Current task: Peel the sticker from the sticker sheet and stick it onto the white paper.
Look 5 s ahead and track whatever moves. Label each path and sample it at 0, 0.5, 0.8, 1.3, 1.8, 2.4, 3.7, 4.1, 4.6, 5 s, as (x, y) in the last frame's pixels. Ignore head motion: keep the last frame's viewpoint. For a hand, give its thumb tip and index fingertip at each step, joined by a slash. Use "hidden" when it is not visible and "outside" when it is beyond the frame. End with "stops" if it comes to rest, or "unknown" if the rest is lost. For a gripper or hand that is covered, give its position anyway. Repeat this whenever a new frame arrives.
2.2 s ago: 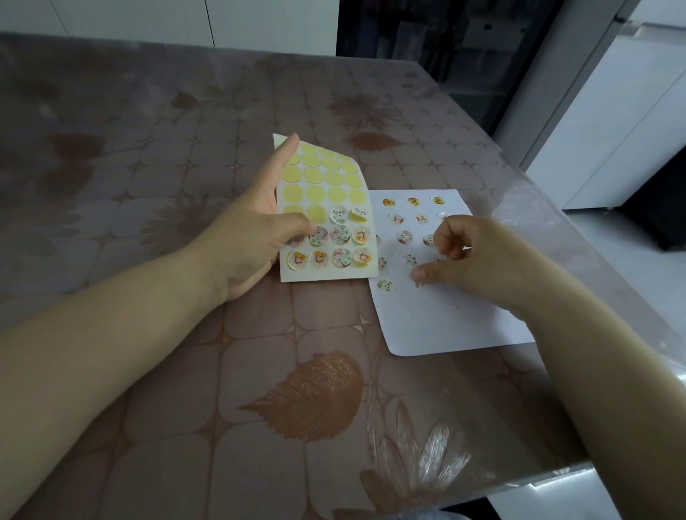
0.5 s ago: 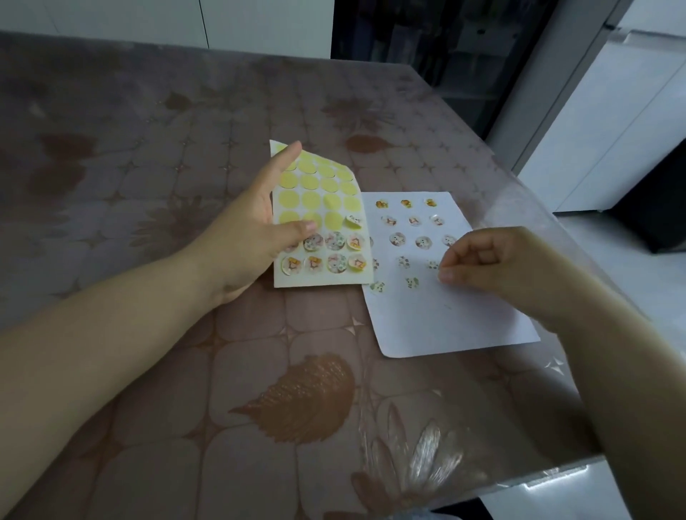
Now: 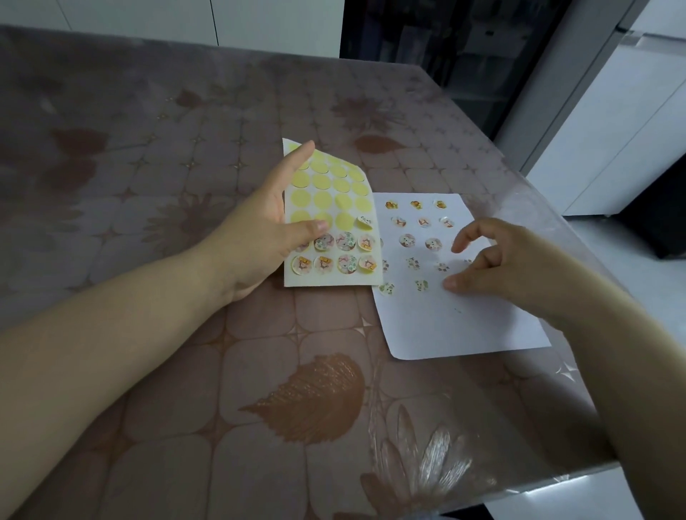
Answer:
yellow sticker sheet: (330, 220) (331, 218) (331, 218) (335, 219) (330, 214) (327, 214) (333, 205) stops
small green patterned sticker: (363, 222) (364, 221) (363, 219) (379, 205) (490, 267) (483, 281) (482, 284) (482, 284) hidden hidden
round floral sticker: (302, 244) (302, 245) (302, 244) (301, 241) (300, 239) (298, 238) (313, 225) (397, 230) (395, 308) (390, 310)
round floral sticker: (324, 242) (324, 241) (323, 241) (325, 242) (324, 237) (322, 237) hidden (334, 213) stops
round floral sticker: (345, 241) (346, 241) (346, 241) (348, 242) (346, 236) (343, 235) hidden (353, 208) (352, 206) (356, 210)
round orange cartoon sticker: (366, 243) (367, 244) (367, 242) (369, 243) (366, 235) (364, 236) hidden (371, 205) stops
round orange cartoon sticker: (302, 264) (302, 264) (303, 264) (304, 265) (304, 261) (300, 261) hidden (325, 239) stops
round orange cartoon sticker: (325, 264) (324, 264) (325, 263) (326, 264) (326, 259) (323, 259) hidden (344, 232) stops
round floral sticker: (347, 264) (347, 263) (348, 264) (349, 264) (348, 257) (345, 257) hidden (363, 226) (360, 225) (364, 229)
round orange cartoon sticker: (367, 265) (367, 264) (368, 265) (371, 265) (369, 256) (366, 256) hidden (381, 221) stops
left hand: (322, 227)/(318, 146) (323, 226)/(321, 144) (324, 226)/(323, 144) (325, 228)/(323, 145) (317, 213)/(326, 142) (314, 213)/(326, 140) (314, 216)/(325, 146) (305, 211)/(310, 140) (299, 208)/(308, 142) (305, 212)/(315, 143)
right hand: (438, 285)/(448, 255) (441, 285)/(467, 268) (420, 254)/(447, 243) (382, 202)/(381, 208) (493, 272)/(489, 268) (487, 296)/(470, 287) (319, 227)/(312, 224) (385, 226)/(389, 228) (382, 303)/(398, 277) (375, 311)/(410, 282)

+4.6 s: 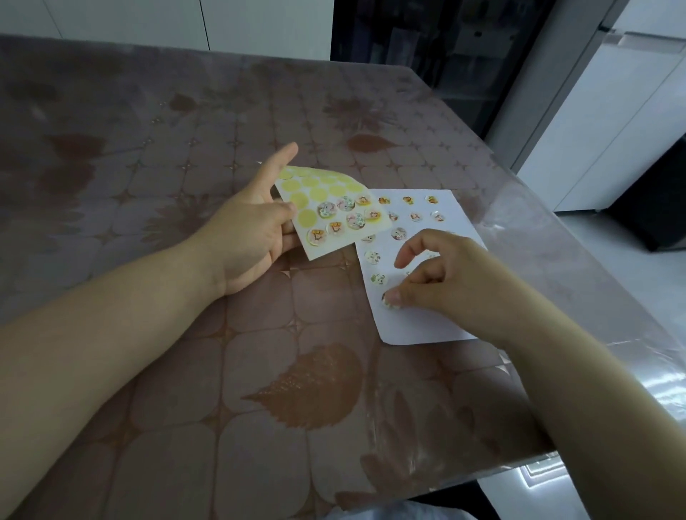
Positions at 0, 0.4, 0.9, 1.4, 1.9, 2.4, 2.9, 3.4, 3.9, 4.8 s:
yellow sticker sheet: (329, 205) (329, 204) (332, 210) (338, 219) (335, 214) (335, 215) (335, 216) (341, 214) (350, 228) (344, 229)
round floral sticker: (327, 209) (328, 212) (333, 219) (356, 195) (435, 281) (420, 297) (421, 301) (433, 316) stops
round floral sticker: (346, 203) (350, 206) (356, 216) (359, 226) (355, 223) (355, 225) (356, 226) (358, 228) (363, 239) (354, 243)
round orange cartoon sticker: (363, 201) (366, 203) (368, 209) (370, 216) (372, 223) (374, 223) (374, 225) hidden hidden hidden
round orange cartoon sticker: (316, 236) (320, 238) (326, 247) (324, 254) (320, 252) (320, 253) (320, 254) (319, 255) (321, 256) hidden
round orange cartoon sticker: (336, 227) (338, 230) (342, 240) (346, 250) (341, 247) (340, 249) (340, 250) (339, 253) (341, 257) hidden
round floral sticker: (355, 221) (359, 225) (363, 235) (367, 247) (361, 243) (362, 245) (362, 246) (362, 252) (362, 261) (352, 268)
round orange cartoon sticker: (373, 215) (376, 219) (381, 231) (386, 243) (380, 240) (380, 242) (380, 244) (382, 254) (383, 265) (374, 273)
left hand: (295, 206)/(302, 141) (301, 209)/(308, 142) (310, 209)/(320, 147) (333, 237)/(355, 199) (329, 231)/(353, 203) (328, 233)/(353, 206) (329, 234)/(355, 208) (340, 241)/(357, 201) (339, 243)/(358, 207) (360, 273)/(367, 212)
right hand: (377, 295)/(392, 269) (371, 302)/(404, 273) (334, 224)/(335, 202) (365, 189)/(355, 194) (429, 288)/(426, 273) (409, 292)/(410, 299) (407, 289)/(426, 271) (357, 223)/(360, 199) (368, 232)/(360, 227) (352, 230)/(352, 235)

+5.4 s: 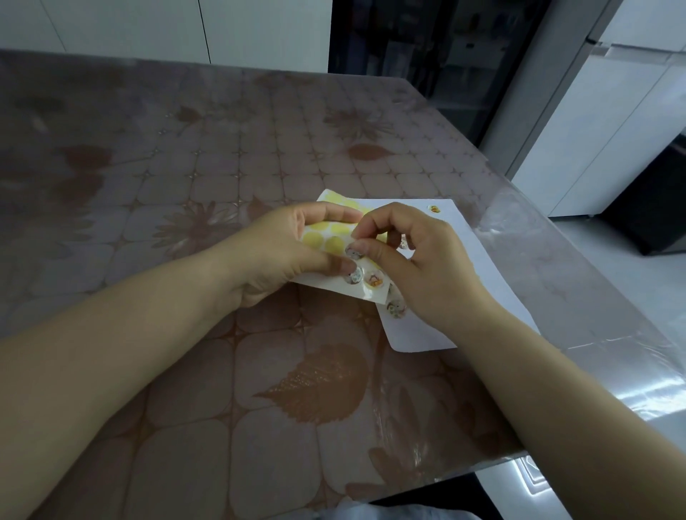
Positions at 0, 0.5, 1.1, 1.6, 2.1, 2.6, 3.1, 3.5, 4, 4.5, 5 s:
yellow sticker sheet: (345, 241) (344, 243) (348, 233) (340, 221) (341, 223) (341, 216) (346, 223) (341, 221) (340, 213) (339, 215) (355, 220)
round floral sticker: (354, 250) (356, 247) (361, 245) (467, 292) (464, 313) (467, 313) (467, 313) (467, 313) (467, 313) (467, 313) hidden
round orange cartoon sticker: hidden hidden hidden (375, 232) (376, 232) (377, 226) (393, 219) (466, 250) (501, 303) (494, 310) (494, 310)
round floral sticker: (353, 274) (355, 271) (360, 268) (354, 253) (352, 253) (353, 248) (357, 255) (353, 253) (361, 245) (362, 243) (370, 251)
round orange cartoon sticker: (373, 280) (377, 276) (381, 272) (374, 254) (373, 255) (376, 249) (379, 259) (374, 255) (380, 245) (380, 241) hidden
left hand: (358, 279)/(372, 221) (353, 273)/(373, 224) (361, 270)/(372, 213) (362, 251)/(356, 190) (358, 237)/(353, 190) (363, 232)/(355, 178) (357, 239)/(369, 209) (353, 236)/(363, 208) (324, 231)/(367, 196) (328, 234)/(360, 175) (342, 230)/(353, 166)
right hand: (351, 242)/(354, 239) (352, 236)/(360, 221) (356, 240)/(349, 212) (450, 281)/(451, 262) (450, 308)/(468, 286) (423, 264)/(445, 260) (400, 212)/(393, 219) (464, 260)/(463, 250) (490, 301)/(496, 306) (481, 308)/(514, 278) (368, 245)/(374, 239)

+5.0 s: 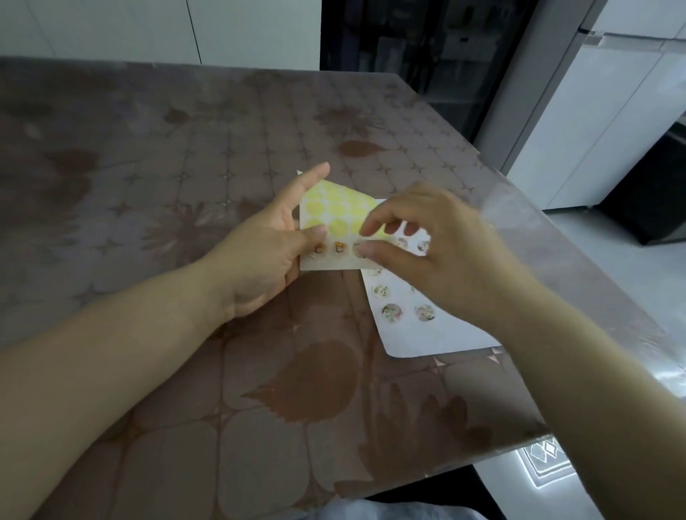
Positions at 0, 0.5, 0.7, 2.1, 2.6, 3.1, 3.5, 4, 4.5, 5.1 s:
yellow sticker sheet: (344, 218) (341, 217) (343, 217) (334, 214) (337, 213) (351, 227) (355, 228) (353, 222) (351, 217) (353, 223)
round orange cartoon sticker: (318, 250) (325, 245) (321, 251) (402, 340) stops
round orange cartoon sticker: (340, 249) hidden hidden (334, 242) (338, 241) (357, 251) (357, 255) (350, 245) (352, 231) (365, 234)
round floral sticker: (360, 249) (366, 248) (368, 248) (356, 241) (361, 238) (372, 247) (381, 254) (375, 244) hidden hidden
round orange cartoon sticker: hidden hidden hidden (374, 240) (380, 237) (392, 246) (402, 254) (396, 241) hidden hidden
left hand: (330, 228)/(340, 163) (317, 237)/(335, 168) (322, 245)/(338, 170) (298, 240)/(324, 171) (309, 236)/(342, 182) (339, 252)/(358, 178) (346, 249)/(362, 183) (337, 229)/(340, 179) (342, 228)/(336, 173) (349, 251)/(364, 187)
right hand: (356, 243)/(361, 236) (321, 242)/(318, 238) (325, 250)/(322, 247) (388, 338)/(423, 303) (379, 298)/(409, 298) (351, 250)/(348, 238) (348, 249)/(351, 228) (348, 245)/(357, 233) (357, 243)/(360, 223) (372, 226)/(364, 231)

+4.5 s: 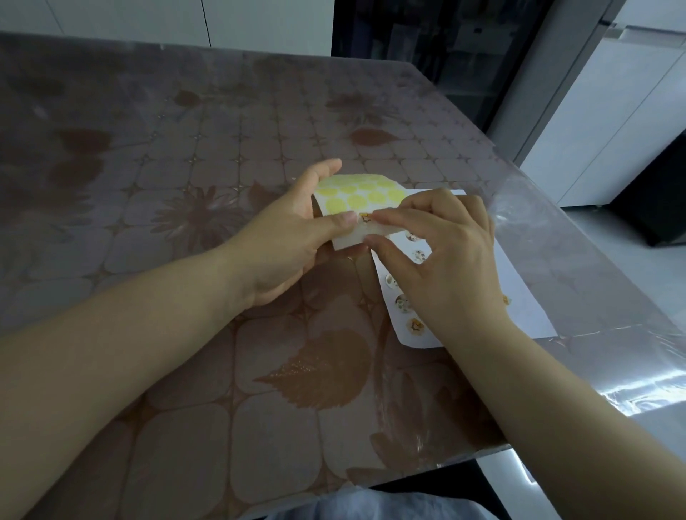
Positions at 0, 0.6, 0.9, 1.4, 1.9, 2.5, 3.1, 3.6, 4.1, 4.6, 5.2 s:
yellow sticker sheet: (364, 204) (367, 210) (364, 214) (361, 210) (361, 211) (361, 214) (353, 206) (344, 200) stops
round orange cartoon sticker: (366, 218) (380, 221) (390, 213) (464, 304) (453, 323) (446, 324) (434, 303) stops
round floral sticker: hidden hidden hidden (386, 227) (384, 226) (385, 228) (378, 215) (369, 217) (369, 217) (420, 215) (464, 302)
round orange cartoon sticker: hidden hidden hidden (402, 224) (402, 223) (403, 226) (397, 214) (392, 218) (386, 222) (381, 226) (382, 225)
left hand: (355, 215)/(351, 158) (362, 239)/(380, 173) (362, 241)/(389, 205) (354, 239)/(382, 204) (351, 238)/(377, 206) (352, 238)/(379, 209) (359, 220)/(368, 199) (353, 219)/(375, 183) (355, 218)/(371, 192) (350, 226)/(364, 189) (352, 225)/(367, 183)
right hand: (371, 230)/(374, 210) (388, 213)/(379, 218) (399, 205)/(388, 211) (457, 300)/(456, 282) (441, 311)/(442, 315) (431, 321)/(450, 284) (449, 313)/(444, 238) (375, 209)/(375, 185) (368, 212)/(369, 207) (410, 217)/(415, 214) (451, 305)/(457, 270)

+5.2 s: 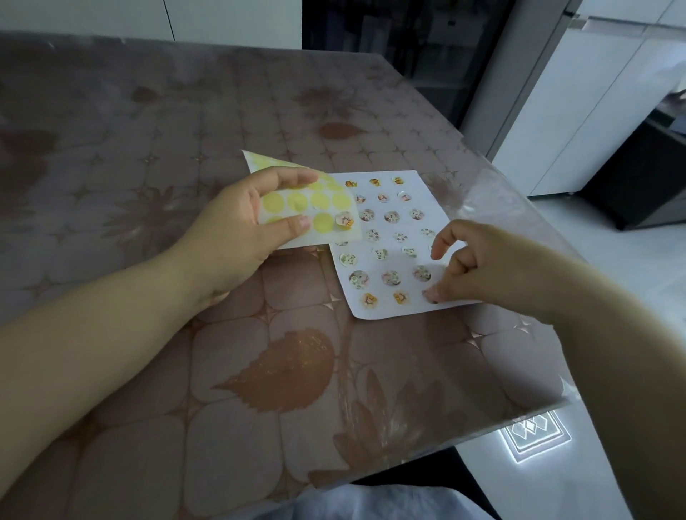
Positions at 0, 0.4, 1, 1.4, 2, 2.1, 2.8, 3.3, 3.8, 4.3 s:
yellow sticker sheet: (305, 201) (306, 200) (317, 203) (318, 205) (281, 198) (276, 199) (260, 218) (274, 221) stops
round orange cartoon sticker: (344, 221) (346, 222) (357, 226) (377, 209) (476, 272) (476, 275) (468, 274) (461, 289) stops
left hand: (313, 222)/(327, 178) (314, 224)/(331, 181) (323, 225)/(340, 193) (324, 228)/(341, 189) (275, 178)/(298, 171) (268, 187)/(272, 144) (267, 214)/(238, 137) (295, 233)/(293, 175) (299, 246)/(304, 216) (304, 240)/(304, 211)
right hand: (418, 298)/(424, 263) (417, 289)/(441, 258) (349, 239)/(352, 210) (375, 207)/(372, 215) (478, 253)/(466, 262) (471, 263)/(466, 268) (453, 272)/(457, 275) (447, 289)/(453, 280) (446, 288)/(463, 272) (446, 309)/(477, 290)

